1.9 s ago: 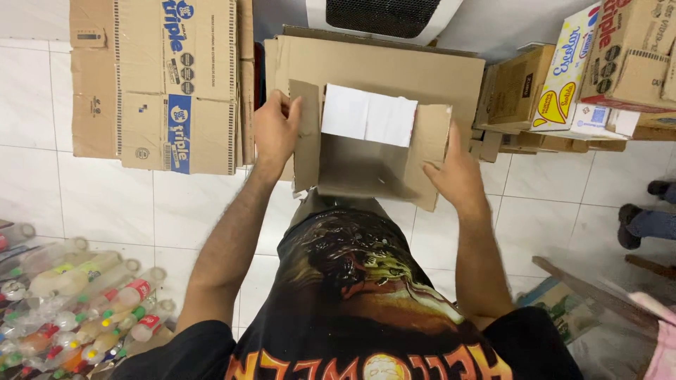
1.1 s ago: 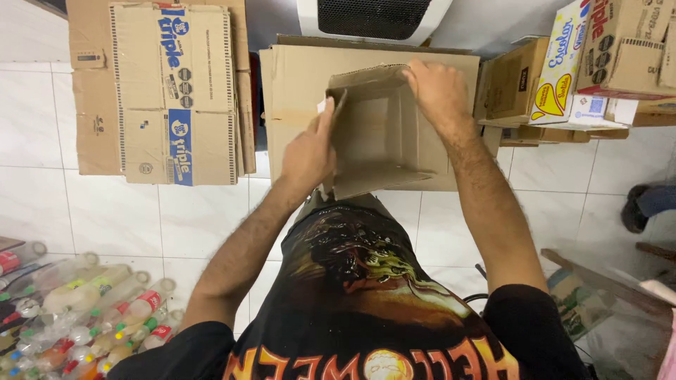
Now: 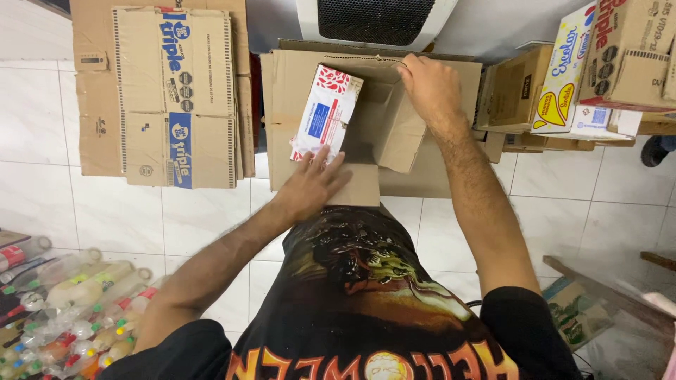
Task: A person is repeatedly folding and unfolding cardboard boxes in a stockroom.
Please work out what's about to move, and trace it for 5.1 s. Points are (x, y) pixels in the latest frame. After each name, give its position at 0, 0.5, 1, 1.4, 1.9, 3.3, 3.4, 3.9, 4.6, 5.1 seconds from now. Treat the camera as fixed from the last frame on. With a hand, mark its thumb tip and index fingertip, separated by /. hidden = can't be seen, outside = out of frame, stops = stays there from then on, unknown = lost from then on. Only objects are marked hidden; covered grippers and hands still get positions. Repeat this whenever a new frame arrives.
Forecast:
white cardboard box with red print: (359, 127) (357, 124) (359, 115) (359, 123) (357, 124) (365, 135) (362, 139) stops
left hand: (322, 205)/(351, 175) (351, 120)/(319, 87) (349, 117)/(314, 61) (353, 115)/(317, 71) (327, 118)/(306, 80) (343, 163)/(335, 135) (359, 180)/(347, 152) (361, 149)/(327, 117) (326, 126)/(314, 113) (346, 134)/(332, 113)
right hand: (399, 68)/(411, 72) (386, 90)/(397, 48) (395, 78)/(414, 53) (395, 51)/(399, 57) (402, 68)/(397, 84) (388, 152)/(406, 128) (386, 154)/(405, 131) (382, 157)/(385, 145) (403, 94)/(377, 109) (378, 115)/(394, 119)

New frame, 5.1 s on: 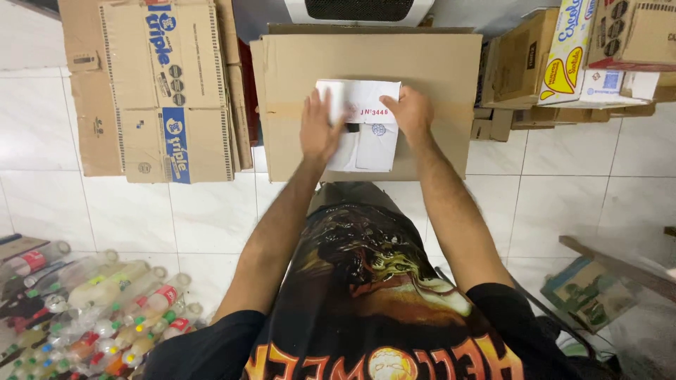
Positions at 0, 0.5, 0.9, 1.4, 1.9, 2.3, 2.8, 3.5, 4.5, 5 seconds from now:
white cardboard box with red print: (358, 123) (377, 144) (521, 174) outside outside outside outside outside hidden hidden
left hand: (346, 118)/(331, 98) (356, 167)/(333, 142) (458, 191)/(435, 149) (625, 243)/(586, 194) outside/(649, 143) outside/(633, 104) (609, 89)/(575, 83) (619, 143)/(592, 139) (361, 212)/(354, 206) (293, 216)/(296, 211)
right hand: (379, 98)/(396, 101) (389, 171)/(400, 170) (487, 205)/(498, 194) (625, 248)/(624, 241) outside outside (658, 84)/(655, 80) (598, 158)/(583, 152) (353, 202)/(344, 188) (248, 138)/(227, 138)

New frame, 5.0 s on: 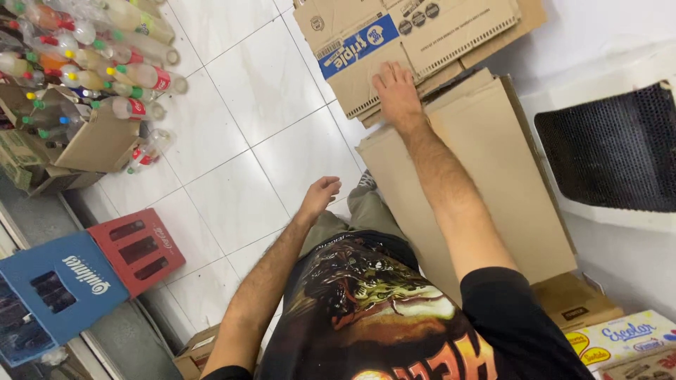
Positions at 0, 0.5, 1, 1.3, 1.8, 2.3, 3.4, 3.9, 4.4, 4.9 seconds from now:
brown cardboard box with blue Triple logo: (401, 42) (403, 22) (429, 53) (478, 152) (497, 214) (498, 215) (491, 202) (482, 214) (491, 224) (471, 222)
left hand: (339, 184)/(341, 181) (339, 158)/(339, 153) (389, 166)/(388, 66) (432, 161)/(422, 159) (418, 187)/(449, 166) (438, 248)/(423, 223) (487, 153)/(485, 137) (474, 212)/(483, 160) (459, 216)/(472, 201) (449, 232)/(444, 209)
right hand: (386, 98)/(376, 78) (388, 63)/(384, 62) (447, 82)/(454, 80) (509, 171)/(504, 199) (589, 207)/(592, 197) (573, 197)/(583, 191) (535, 222)/(541, 223) (538, 233)/(545, 235) (494, 258)/(505, 256) (487, 258)/(507, 258)

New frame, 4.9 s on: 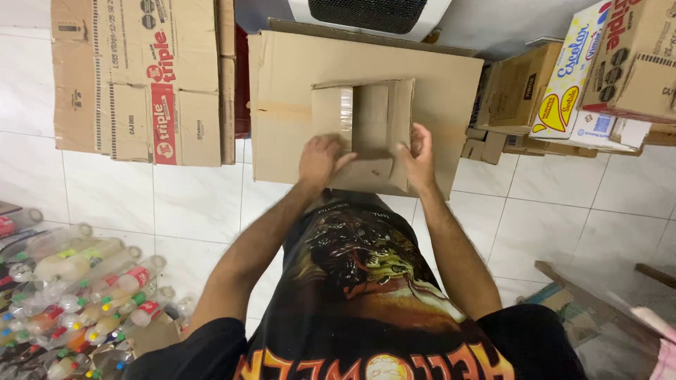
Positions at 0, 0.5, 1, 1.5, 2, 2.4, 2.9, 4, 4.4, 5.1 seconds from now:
brown cardboard box with blue Triple logo: (361, 135) (354, 130) (351, 131) (350, 134) (363, 141) (444, 137) outside (656, 89) outside outside
left hand: (357, 160)/(341, 148) (342, 138)/(316, 107) (304, 125)/(295, 114) (339, 140)/(318, 117) (337, 171)/(317, 143) (396, 179)/(384, 133) (586, 231)/(603, 171) (628, 130)/(589, 117) outside/(646, 145) (526, 174)/(508, 157)
right hand: (397, 144)/(414, 125) (412, 85)/(378, 105) (385, 102)/(383, 98) (378, 111)/(392, 97) (376, 180)/(396, 173) (457, 200)/(474, 183) (649, 268)/(661, 244) (664, 126)/(659, 124) (664, 157)/(666, 153) (519, 164)/(516, 156)

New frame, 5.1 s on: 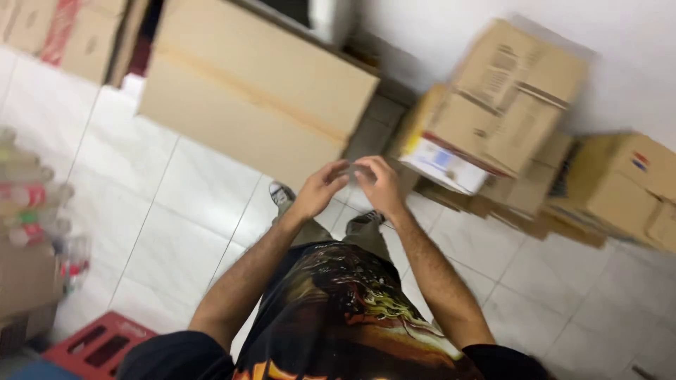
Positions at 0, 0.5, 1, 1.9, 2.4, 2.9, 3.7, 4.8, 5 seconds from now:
brown cardboard box with red Triple logo: (61, 30) (61, 30) outside (116, 71) (234, 108) (244, 103) (221, 89) (238, 109) (227, 61)
left hand: (347, 177)/(346, 160) (149, 85)/(127, 69) (124, 75)/(109, 49) (98, 97)/(107, 84) (220, 187)/(241, 157) (255, 107)/(229, 52) (241, 103)/(226, 54) (237, 115)/(221, 68) (169, 89)/(193, 54)
right hand: (355, 171)/(355, 162) (202, 116)/(204, 108) (151, 95)/(157, 89) (260, 59)/(254, 41) (276, 51)/(280, 52) (269, 55)/(271, 51) (255, 95)/(302, 79) (292, 125)/(327, 115) (310, 141)/(335, 114)

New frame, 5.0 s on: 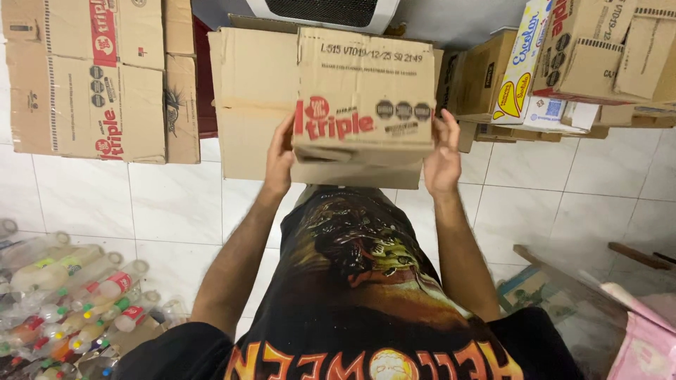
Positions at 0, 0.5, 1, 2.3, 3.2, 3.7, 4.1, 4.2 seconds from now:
brown cardboard box with red Triple logo: (364, 108) (354, 137) (354, 132) (349, 126) (351, 129) (350, 126) (334, 136) (346, 132)
left hand: (298, 154)/(291, 108) (330, 182)/(323, 155) (322, 164)/(308, 149) (343, 129)/(309, 95) (309, 118)/(301, 108) (331, 136)/(317, 114) (312, 146)/(289, 112) (308, 140)/(292, 110)
right hand: (433, 147)/(442, 110) (379, 149)/(402, 128) (417, 146)/(418, 124) (390, 101)/(387, 107) (387, 121)/(397, 125) (371, 122)/(390, 122) (366, 128)/(381, 133) (379, 134)/(394, 132)

